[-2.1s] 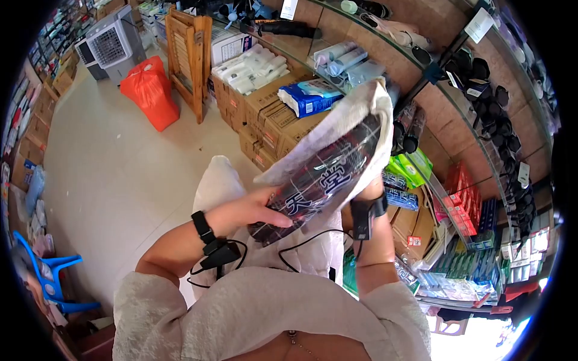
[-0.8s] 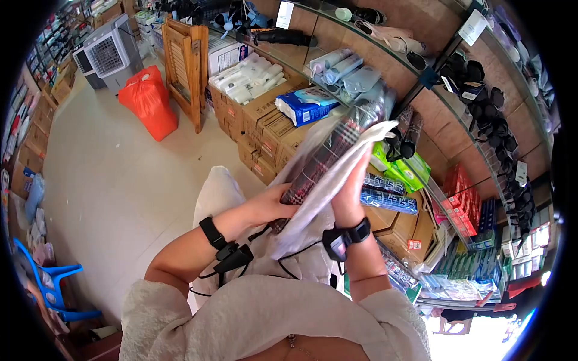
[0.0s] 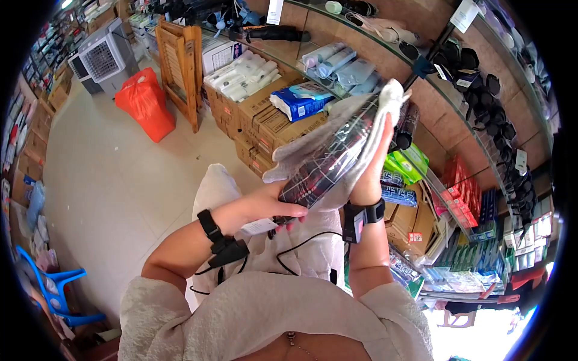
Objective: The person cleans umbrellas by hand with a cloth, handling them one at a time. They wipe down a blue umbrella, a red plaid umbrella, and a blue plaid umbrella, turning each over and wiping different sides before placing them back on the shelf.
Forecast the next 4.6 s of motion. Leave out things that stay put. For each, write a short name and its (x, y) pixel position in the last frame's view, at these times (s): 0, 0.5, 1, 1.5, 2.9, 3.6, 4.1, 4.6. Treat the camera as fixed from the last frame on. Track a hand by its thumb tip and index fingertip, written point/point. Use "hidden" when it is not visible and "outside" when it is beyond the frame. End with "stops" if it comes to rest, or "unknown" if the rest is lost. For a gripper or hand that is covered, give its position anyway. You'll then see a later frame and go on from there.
dark plaid umbrella in plastic sleeve: (331, 159) (317, 151) (324, 170) (321, 132) (311, 125) (272, 179) (256, 157) (252, 144)
white cleaning cloth: (372, 135) (374, 109) (377, 124) (349, 154) (317, 159) (305, 153) (292, 188) (307, 202)
left hand: (305, 212)/(308, 199) (288, 182)/(282, 158) (288, 212)/(290, 201) (298, 196)/(298, 201) (284, 191)/(279, 170) (271, 113)/(261, 100) (248, 87)/(241, 78) (195, 93)/(254, 76)
right hand: (390, 116)/(365, 106) (363, 99)/(394, 96) (394, 110)/(384, 97) (335, 145)/(316, 133) (308, 157)/(303, 147) (290, 152)/(277, 146) (283, 197)/(276, 180) (300, 200)/(290, 192)

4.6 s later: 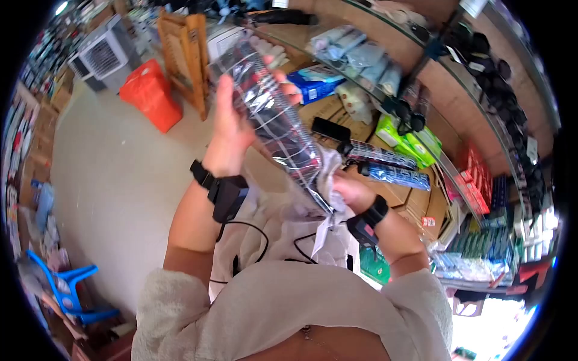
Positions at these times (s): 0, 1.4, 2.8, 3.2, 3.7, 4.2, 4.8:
dark plaid umbrella in plastic sleeve: (274, 122) (275, 125) (389, 163) (396, 154) stops
white cleaning cloth: (325, 185) (338, 165) (388, 186) (393, 187) (364, 202) (356, 204) (381, 194)
small red and white label: (428, 221) (428, 221) (428, 221) (428, 221) (434, 213) (440, 206) (439, 212)
left hand: (208, 73)/(270, 55) (246, 104)/(252, 78) (372, 176)/(365, 163) (380, 173)/(376, 153) (357, 197)/(362, 186) (344, 200)/(349, 186) (383, 190)/(386, 177)
right hand: (319, 183)/(308, 174) (343, 139)/(330, 137) (404, 169)/(399, 168) (405, 175)/(401, 172) (427, 208)/(436, 215) (437, 212)/(440, 211) (388, 217)/(384, 207)

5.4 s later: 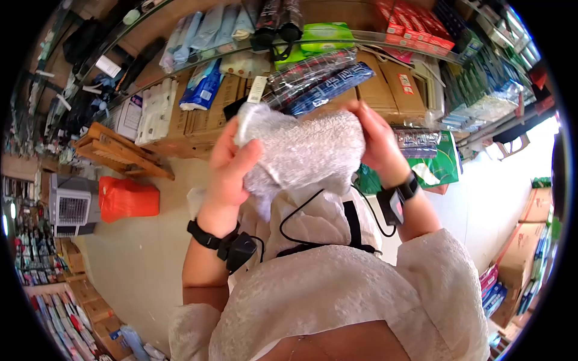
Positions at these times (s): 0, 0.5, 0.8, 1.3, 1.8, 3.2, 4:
white cleaning cloth: (300, 149) (357, 142) (449, 148) (433, 163) (457, 161) (218, 145) (186, 77)
red plaid umbrella in plastic sleeve: (414, 142) (414, 142) (414, 142) (397, 136) (418, 139) (154, 144) (142, 206)
left hand: (257, 142)/(262, 106) (320, 105)/(320, 104) (353, 141)/(349, 132) (371, 151)/(367, 130) (389, 165)/(382, 162) (218, 223)/(218, 198) (203, 243)/(171, 216)
right hand: (358, 102)/(333, 104) (384, 127)/(362, 111) (453, 151)/(442, 136) (458, 169)/(448, 155) (476, 168)/(468, 153) (206, 153)/(201, 149) (180, 69)/(176, 64)

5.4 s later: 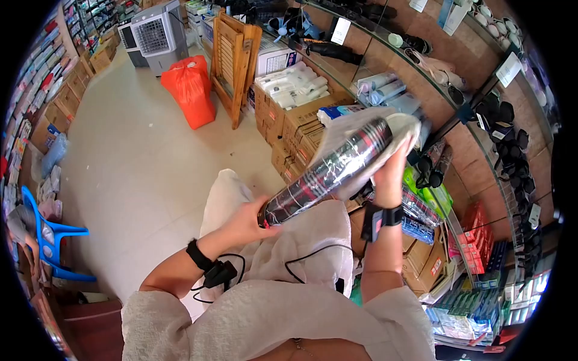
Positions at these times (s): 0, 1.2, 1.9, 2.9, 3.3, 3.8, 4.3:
white cleaning cloth: (384, 135) (327, 148) (391, 115) (353, 152) (350, 150) (327, 177) (386, 157)
red plaid umbrella in plastic sleeve: (327, 173) (323, 157) (321, 171) (319, 168) (333, 183) (322, 151) (320, 165)
left hand: (280, 225)/(277, 203) (270, 199)/(278, 184) (281, 218)/(273, 199) (287, 218)/(278, 196) (295, 233)/(305, 214) (294, 210)/(295, 196) (285, 204)/(281, 182)
right hand: (408, 128)/(388, 116) (358, 133)/(331, 127) (373, 113)/(374, 105) (377, 134)/(364, 121) (396, 141)/(359, 117) (320, 165)/(309, 156) (375, 128)/(370, 123)

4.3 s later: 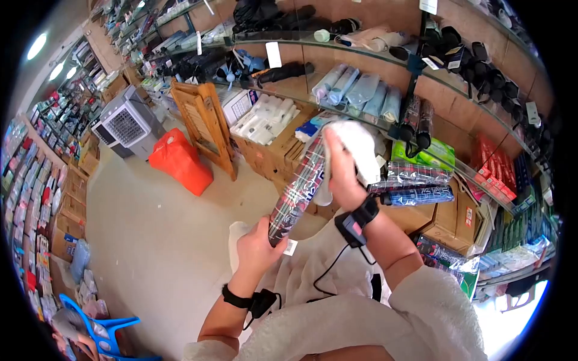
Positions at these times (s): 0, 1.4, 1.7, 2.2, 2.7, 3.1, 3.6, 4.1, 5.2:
white cleaning cloth: (355, 152) (290, 193) (315, 199) (328, 201) (326, 205) (345, 189) (365, 157) (349, 157) (319, 189)
red plaid umbrella in plastic sleeve: (301, 188) (281, 162) (297, 165) (307, 178) (309, 186) (315, 196) (314, 208) (313, 220) (309, 173)
left hand: (286, 234)/(273, 218) (286, 237)/(285, 225) (293, 237)/(288, 224) (298, 242)/(289, 231) (297, 246)/(286, 236) (297, 249)/(281, 238) (287, 257)/(276, 241) (289, 274)/(291, 255) (282, 230)/(265, 216)
right hand: (331, 131)/(327, 129) (276, 199)/(270, 196) (290, 204)/(285, 200) (306, 202)/(304, 209) (308, 200)/(306, 196) (317, 182)/(323, 183) (345, 176)/(351, 148) (356, 136)/(350, 148) (316, 151)/(310, 148)

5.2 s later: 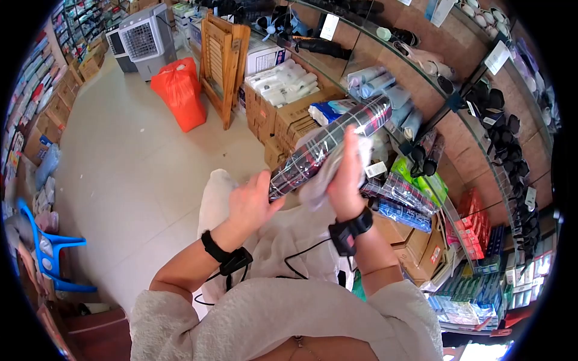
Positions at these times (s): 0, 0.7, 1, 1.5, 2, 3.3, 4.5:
white cleaning cloth: (334, 167) (341, 168) (404, 125) (339, 168) (329, 168) (325, 179) (322, 222)
red plaid umbrella in plastic sleeve: (330, 147) (327, 150) (328, 150) (335, 150) (330, 121) (341, 127) (299, 143)
left hand: (279, 194)/(268, 172) (293, 205)/(292, 194) (282, 197)/(272, 178) (300, 204)/(304, 198) (298, 178)/(284, 161) (311, 191)/(317, 190) (289, 107)/(316, 102)
right hand: (349, 130)/(340, 125) (380, 120)/(365, 116) (395, 103)/(380, 100) (385, 121)/(358, 110) (284, 175)/(298, 162) (345, 140)/(321, 135) (307, 206)/(290, 201)

